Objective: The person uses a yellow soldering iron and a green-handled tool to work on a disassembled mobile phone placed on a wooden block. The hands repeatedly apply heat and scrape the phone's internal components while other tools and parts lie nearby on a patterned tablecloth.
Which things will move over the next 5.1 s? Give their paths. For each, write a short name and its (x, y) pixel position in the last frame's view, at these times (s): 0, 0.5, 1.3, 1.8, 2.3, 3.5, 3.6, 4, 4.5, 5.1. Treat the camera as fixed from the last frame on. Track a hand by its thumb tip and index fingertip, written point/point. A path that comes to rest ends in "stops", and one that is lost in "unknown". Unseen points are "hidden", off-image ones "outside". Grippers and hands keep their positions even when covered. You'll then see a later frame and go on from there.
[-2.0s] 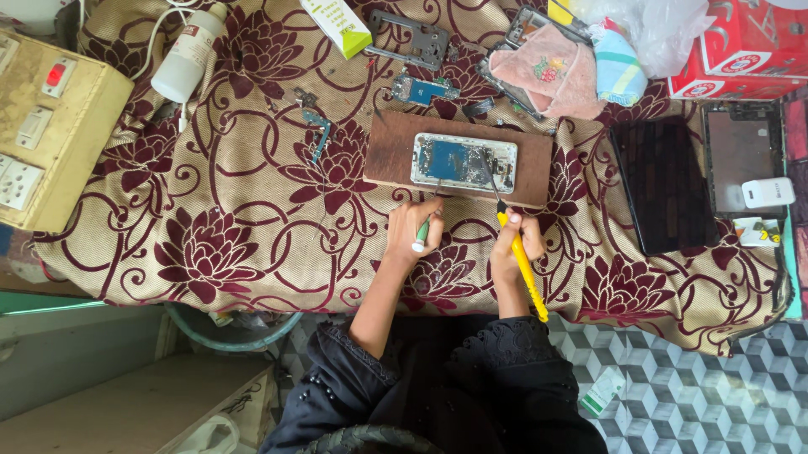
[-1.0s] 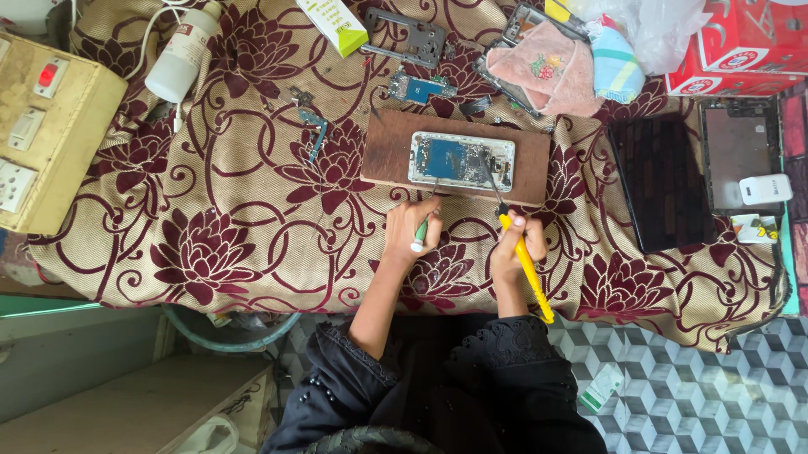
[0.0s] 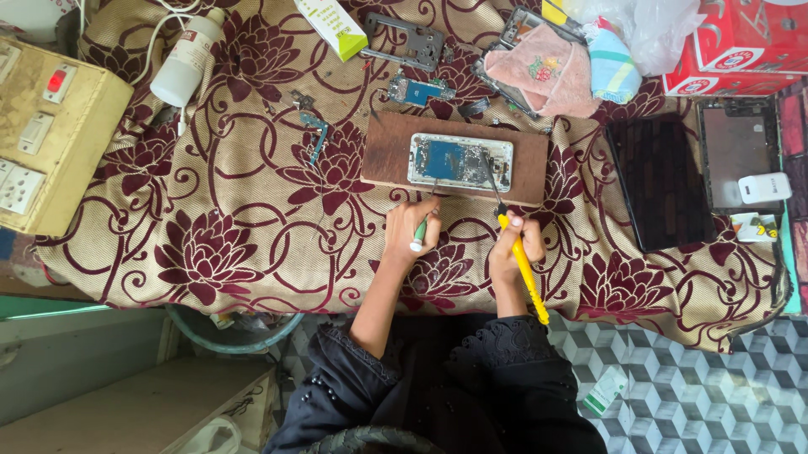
right hand: (518, 211)/(508, 218) (512, 210)/(507, 220) (517, 209)/(509, 218) (521, 208)/(513, 219) (519, 212)/(510, 222) (527, 218)/(517, 222) stops

